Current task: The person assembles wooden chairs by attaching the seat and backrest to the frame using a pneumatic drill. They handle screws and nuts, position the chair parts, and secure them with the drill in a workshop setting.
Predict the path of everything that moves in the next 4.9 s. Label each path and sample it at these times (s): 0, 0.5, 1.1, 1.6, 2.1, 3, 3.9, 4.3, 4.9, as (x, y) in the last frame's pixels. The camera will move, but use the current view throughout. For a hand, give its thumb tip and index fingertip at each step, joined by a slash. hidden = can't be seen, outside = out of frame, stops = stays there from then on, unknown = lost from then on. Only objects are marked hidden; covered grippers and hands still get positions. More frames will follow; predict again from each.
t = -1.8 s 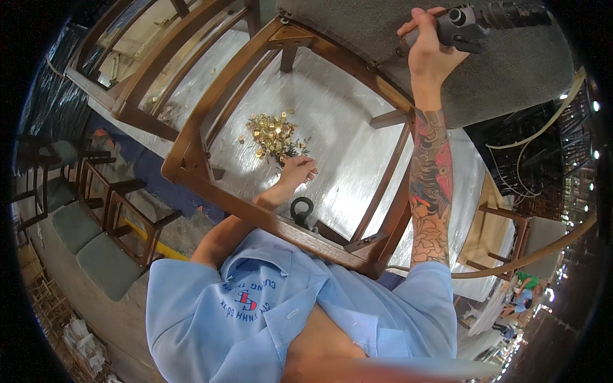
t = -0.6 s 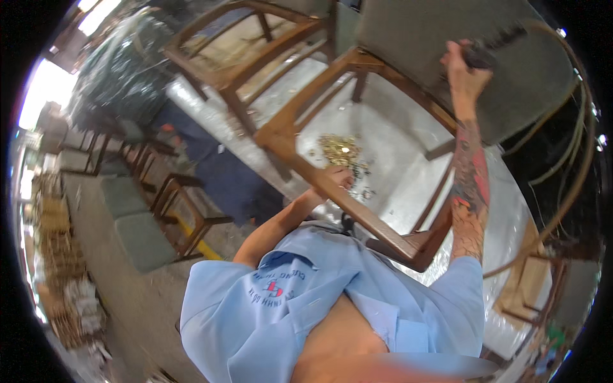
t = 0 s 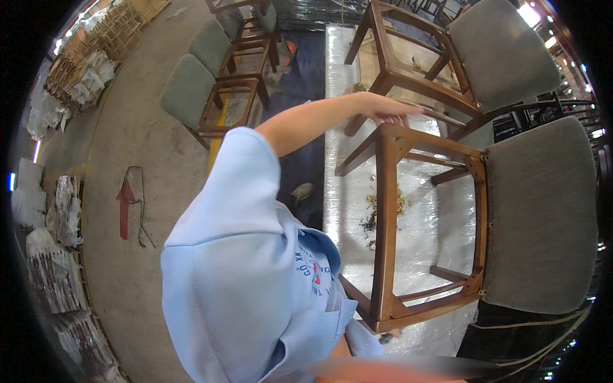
wooden chair with grey backrest: (465, 225) (463, 226) (391, 307) (249, 143) (195, 95) (206, 44) (215, 24) (217, 23) (218, 17)
pneumatic screwdriver: (385, 337) (383, 300) stops
left hand: (418, 115)/(404, 131) (426, 163)/(419, 161) (172, 129)/(268, 87) unknown
right hand: (429, 321)/(428, 311) (463, 306)/(459, 298) outside/(365, 361) (356, 279)/(357, 220) (236, 89)/(232, 88) (258, 2)/(261, 2) (253, 1)/(255, 1) (247, 3)/(254, 0) outside

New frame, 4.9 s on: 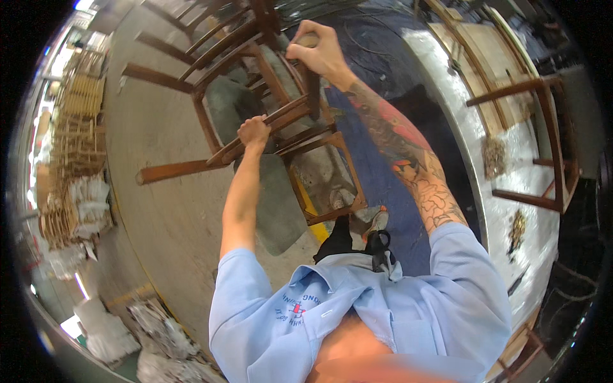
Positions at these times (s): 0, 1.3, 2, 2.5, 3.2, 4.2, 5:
wooden chair with grey backrest: (254, 101) hidden hidden hidden hidden (304, 98) (304, 98)
wooden chair with grey backrest: hidden (526, 376) (526, 376) (526, 376) (523, 372) (517, 374) (528, 359)
left hand: (266, 118)/(260, 122) (400, 207)/(393, 207) (465, 300)/(462, 299) (516, 317)/(513, 317) (509, 329)/(506, 329) (525, 349)/(527, 342) (528, 357)/(533, 344)
right hand: (286, 49)/(297, 43) (401, 302)/(396, 302) (440, 336)/(437, 335) (484, 369)/(484, 366) (505, 363)/(502, 363) outside/(494, 382) (508, 366)/(508, 363)

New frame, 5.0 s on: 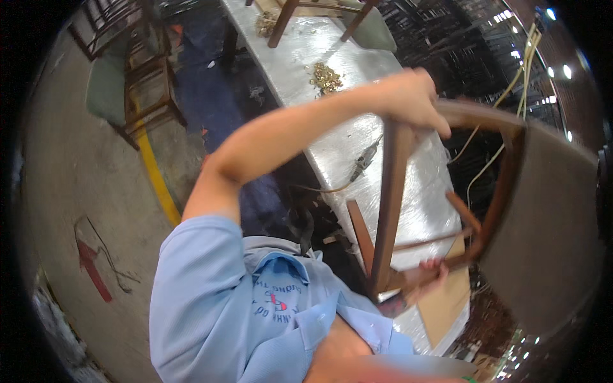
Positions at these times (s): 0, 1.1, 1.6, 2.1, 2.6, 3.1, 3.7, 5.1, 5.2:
wooden chair with grey backrest: (469, 196) (390, 61) (396, 75) (396, 90) (396, 93) (404, 93) (403, 58) stops
left hand: (439, 130)/(422, 111) (295, 38)/(296, 44) (313, 84)/(311, 83) (324, 35)/(331, 43) (324, 33)/(334, 43) (326, 55)/(330, 59) (349, 15)/(355, 19) (348, 15)/(349, 16) (348, 15)/(350, 16)
right hand: (446, 266)/(440, 262) (433, 121)/(419, 119) (438, 120)/(424, 123) (435, 128)/(436, 144) (433, 127)/(438, 144) (431, 125)/(440, 144) (405, 58)/(413, 59) (417, 73)/(419, 80) (417, 72)/(419, 79)

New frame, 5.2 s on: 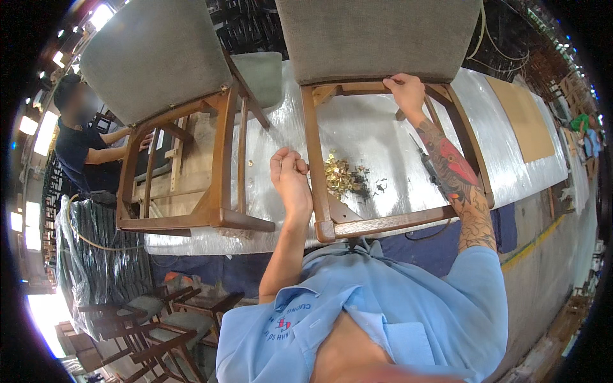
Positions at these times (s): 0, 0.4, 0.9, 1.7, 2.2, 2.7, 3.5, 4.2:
small brass bracket: hidden (299, 141) (333, 132) (285, 96) (300, 87) (299, 85) (298, 84) (306, 87)
left hand: (292, 154)/(288, 146) (314, 142)/(310, 122) (350, 134)/(357, 113) (285, 86)/(285, 91) (289, 79)/(293, 84) (298, 86)/(297, 85) (315, 90)/(302, 90) (268, 154)/(271, 159)
right hand: (386, 81)/(392, 81) (354, 92)/(352, 88) (350, 127)/(348, 118) (444, 114)/(443, 111) (435, 124)/(439, 122) (433, 129)/(434, 128) (425, 137)/(428, 134) (445, 130)/(444, 133)

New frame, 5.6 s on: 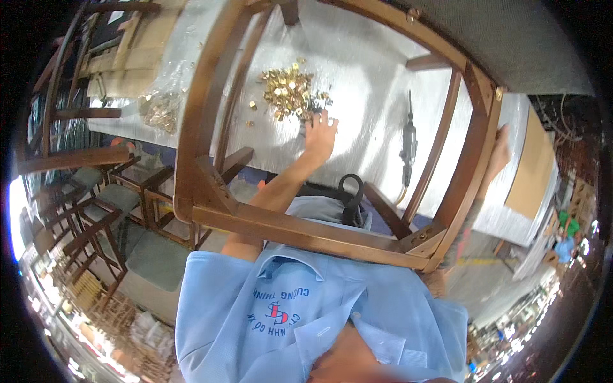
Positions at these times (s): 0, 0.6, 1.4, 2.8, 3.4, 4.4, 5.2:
pneumatic screwdriver: (408, 144) (407, 140) (403, 141) (441, 246) (238, 157) (201, 181) (190, 201)
small dark screws: hidden (330, 113) (325, 100) (233, 151) (170, 113) (143, 63) (162, 34)
left hand: (330, 139)/(335, 127) (334, 126)/(335, 120) (329, 104)/(325, 107) (232, 148)/(240, 152) (165, 111)/(179, 113) (133, 60)/(154, 68) (142, 45)/(157, 35)
right hand: (509, 126)/(499, 123) (416, 151)/(409, 153) (392, 150)/(386, 152) (473, 281)/(488, 267) (225, 158)/(204, 153) (188, 185)/(176, 188) (178, 207)/(170, 191)

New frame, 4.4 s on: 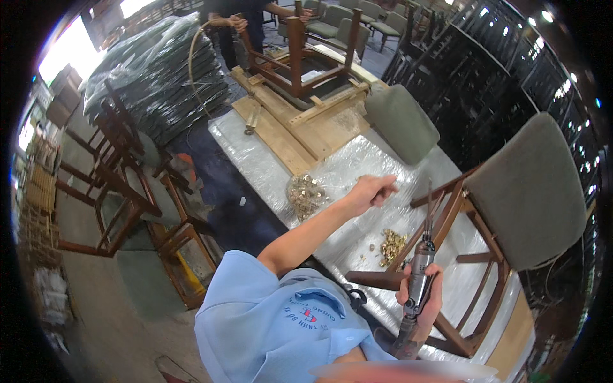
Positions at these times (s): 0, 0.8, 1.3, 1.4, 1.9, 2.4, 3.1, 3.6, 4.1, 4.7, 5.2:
pneumatic screwdriver: (419, 278) (404, 288) (428, 286) (436, 288) (443, 290) (449, 291) (450, 278) (448, 249) (442, 236) (448, 242) (447, 243)
small dark screws: (393, 184) (422, 186) (439, 188) (438, 191) hidden hidden hidden hidden hidden hidden hidden
left hand: (393, 176)/(392, 193) (424, 186)/(429, 189) (438, 175)/(441, 186) (429, 178)/(438, 183) (414, 188)/(428, 188) (447, 192)/(438, 207) (463, 197)/(451, 202) (456, 195)/(444, 201) (452, 184)/(453, 193) (455, 188)/(451, 196) (454, 189)/(452, 198)
right hand: (443, 274)/(428, 273) (421, 283)/(404, 273) (439, 286)/(423, 279) (447, 288)/(432, 280) (460, 286)/(448, 276) (463, 300)/(454, 290) (463, 281)/(453, 274) (465, 240)/(456, 237) (457, 224)/(446, 223) (461, 230)/(447, 232) (459, 229)/(445, 233)

